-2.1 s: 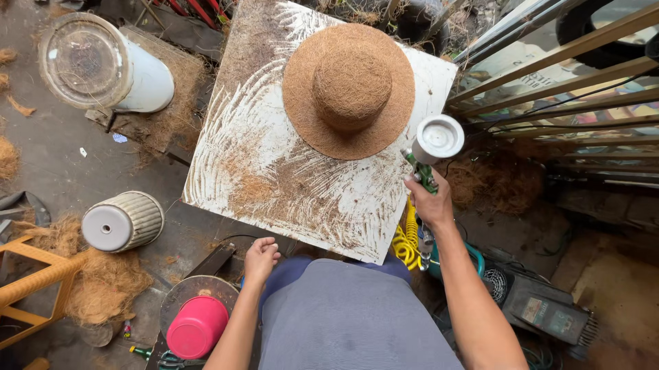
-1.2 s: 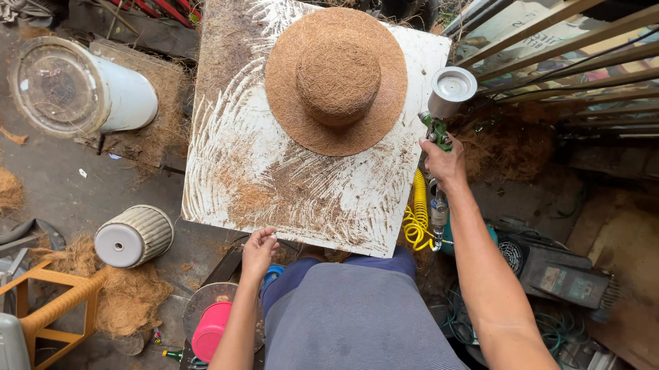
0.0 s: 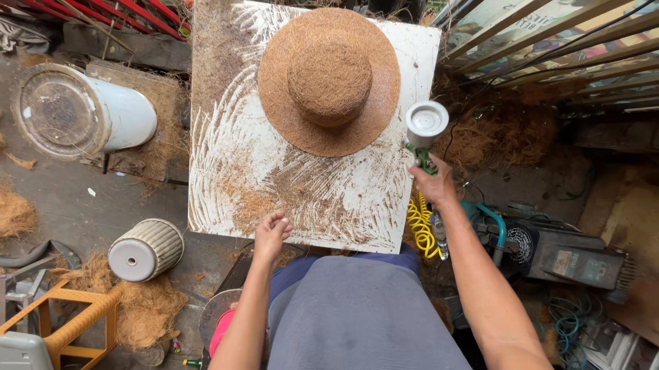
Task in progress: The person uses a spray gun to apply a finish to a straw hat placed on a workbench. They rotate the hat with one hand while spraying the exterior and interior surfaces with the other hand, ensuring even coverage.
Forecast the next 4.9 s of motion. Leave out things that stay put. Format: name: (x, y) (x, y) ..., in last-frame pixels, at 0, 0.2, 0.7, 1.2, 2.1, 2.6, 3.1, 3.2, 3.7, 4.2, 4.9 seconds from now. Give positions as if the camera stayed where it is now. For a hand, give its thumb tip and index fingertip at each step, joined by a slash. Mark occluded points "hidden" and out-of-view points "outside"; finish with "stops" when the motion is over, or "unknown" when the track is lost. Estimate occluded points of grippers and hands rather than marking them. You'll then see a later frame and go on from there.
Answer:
brown straw hat: (329, 81) (329, 81) (330, 86) (346, 84) (374, 86) stops
green spray gun with silver cup: (422, 148) (428, 158) (471, 174) (482, 175) (464, 130) (462, 104) (476, 92) (480, 93) (485, 107) (481, 114) (491, 112)
left hand: (286, 220)/(282, 213) (307, 179)/(278, 162) (357, 124)/(344, 54) (372, 88)/(338, 30) (338, 205)/(318, 175) (315, 235)/(295, 213) (312, 240)/(290, 218) (313, 241)/(291, 220) (321, 241)/(300, 220) (327, 242)/(307, 220) (327, 246)/(308, 224)
right hand: (409, 168)/(414, 172) (408, 175)/(409, 173) (448, 183)/(444, 179) (460, 182)/(457, 179) (450, 144)/(453, 150) (447, 128)/(459, 138) (462, 122)/(466, 128) (467, 121)/(470, 127) (474, 134)/(479, 139) (472, 137)/(476, 143) (480, 138)/(483, 142)

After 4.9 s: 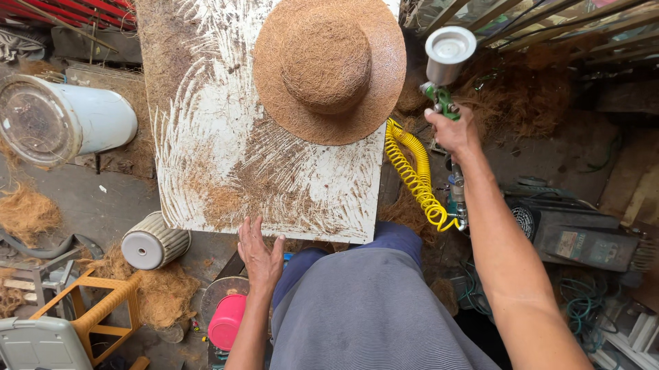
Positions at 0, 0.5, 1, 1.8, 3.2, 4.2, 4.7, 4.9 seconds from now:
green spray gun with silver cup: (442, 87) (415, 129) (411, 132) (386, 136) (386, 132) (404, 139) (379, 152) (384, 149)
left hand: (281, 239)/(260, 217) (276, 234)/(256, 212) (267, 239)/(247, 216) (255, 238)/(236, 216) (239, 236)/(220, 214) (257, 234)/(237, 211) stops
right hand: (432, 118)/(435, 122) (407, 153)/(413, 158) (401, 155)/(408, 162) (375, 157)/(382, 162) (377, 156)/(385, 162) (394, 163)/(399, 167) (378, 175)/(386, 179) (378, 173)/(383, 177)

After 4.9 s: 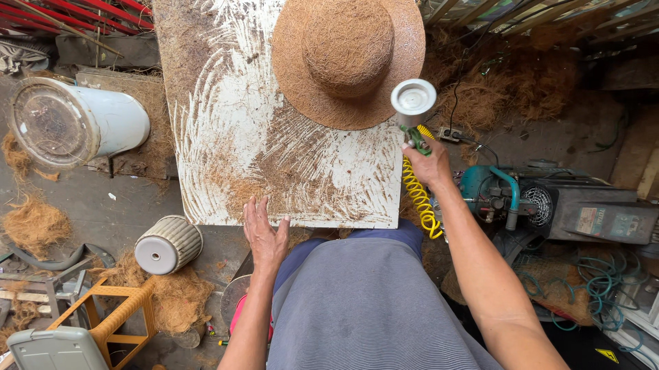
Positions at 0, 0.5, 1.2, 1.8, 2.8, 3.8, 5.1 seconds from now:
green spray gun with silver cup: (412, 126) (439, 121) (448, 100) (493, 124) (423, 42) (440, 106) (511, 86)
left hand: (287, 220)/(266, 198) (287, 221)/(267, 198) (286, 224)/(265, 201) (343, 75)/(299, 48) (319, 36)/(303, 37) (321, 166)/(306, 148) (444, 166)/(443, 152)
right hand: (406, 151)/(412, 154) (425, 142)/(432, 148) (432, 124)/(438, 131) (464, 134)/(460, 127) (395, 62)/(393, 60) (420, 121)/(430, 123) (476, 102)/(457, 104)

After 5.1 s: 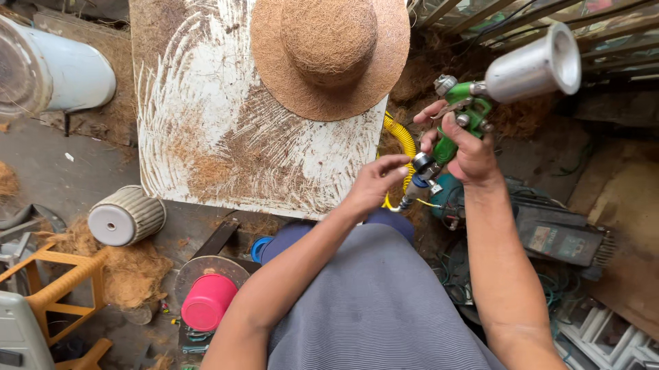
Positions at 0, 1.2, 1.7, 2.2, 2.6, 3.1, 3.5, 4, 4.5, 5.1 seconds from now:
green spray gun with silver cup: (479, 101) (465, 105) (408, 109) (424, 94) (438, 92) (410, 119) (404, 129) (437, 99) (416, 89) (382, 89)
left hand: (408, 172)/(410, 157) (421, 162)/(427, 157) (338, 181)/(336, 165) (305, 183)/(301, 169) (303, 182)/(300, 169) (297, 180)/(295, 167) (290, 181)/(288, 169) (281, 184)/(281, 171) (279, 185)/(278, 173) (270, 188)/(270, 175)
right hand: (443, 111)/(427, 110) (434, 119)/(418, 119) (394, 124)/(400, 135) (408, 111)/(412, 122) (421, 108)/(424, 119) (399, 133)/(404, 144) (389, 143)/(399, 154) (421, 115)/(420, 125) (397, 104)/(397, 117) (365, 107)/(371, 120)

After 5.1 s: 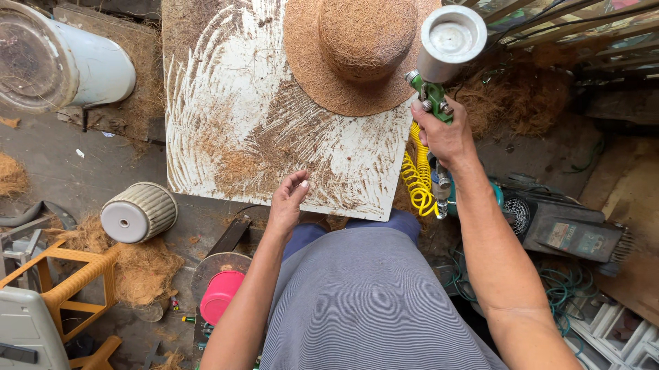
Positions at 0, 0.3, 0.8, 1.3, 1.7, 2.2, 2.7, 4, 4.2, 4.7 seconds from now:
brown straw hat: (366, 37) (366, 37) (366, 37) (366, 37) (366, 37) (366, 37) (366, 37) (364, 38) (369, 36) (381, 49)
green spray gun with silver cup: (435, 83) (445, 65) (401, 61) (390, 44) (420, 30) (408, 10) (370, 37) (445, 120) (469, 129) (473, 145)
left hand: (307, 183)/(305, 171) (296, 186)/(294, 173) (279, 184)/(277, 171) (261, 179)/(261, 166) (255, 173)/(254, 160) (261, 159)/(260, 145) (284, 100)/(280, 86) (318, 91)/(304, 87) (322, 100)/(316, 90) (350, 124)/(341, 119)
right hand: (416, 101)/(420, 115) (426, 86)/(428, 97) (384, 84)/(389, 96) (374, 70)/(378, 81) (404, 55)/(404, 67) (393, 38)/(394, 51) (355, 61)/(363, 76) (428, 132)/(428, 140) (447, 137)/(447, 144) (447, 150)/(445, 160)

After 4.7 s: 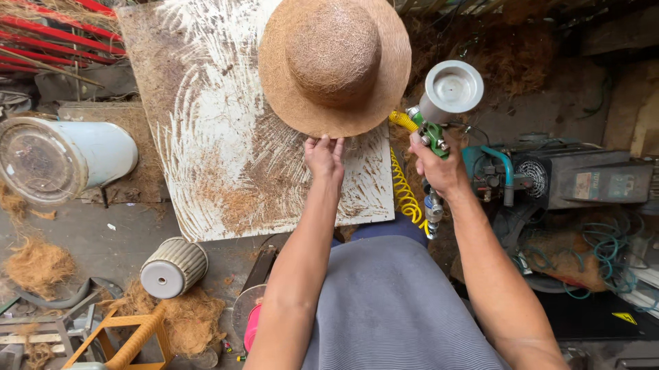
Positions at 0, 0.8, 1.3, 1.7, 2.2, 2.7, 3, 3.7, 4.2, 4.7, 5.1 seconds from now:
brown straw hat: (335, 59) (347, 67) (343, 61) (336, 47) (329, 36) (330, 35) (331, 37) (332, 38) (333, 42) (335, 45) (336, 47)
green spray gun with silver cup: (436, 124) (438, 134) (435, 129) (437, 104) (436, 88) (447, 75) (439, 79) (465, 70) (448, 97) (456, 104) (479, 92)
left hand: (325, 136)/(316, 133) (342, 146)/(336, 145) (328, 126)/(331, 127) (309, 115)/(307, 117) (298, 104)/(297, 105) (294, 104)/(295, 107) (297, 106)/(297, 109) (296, 107)/(295, 115) (300, 108)/(297, 121) stops
right hand: (412, 136)/(414, 146) (415, 142)/(415, 154) (416, 141)/(417, 147) (414, 118)/(416, 127) (413, 106)/(417, 117) (426, 94)/(432, 109) (417, 99)/(422, 110) (443, 90)/(448, 103) (430, 118)/(437, 131) (440, 126)/(447, 137) (458, 111)/(465, 123)

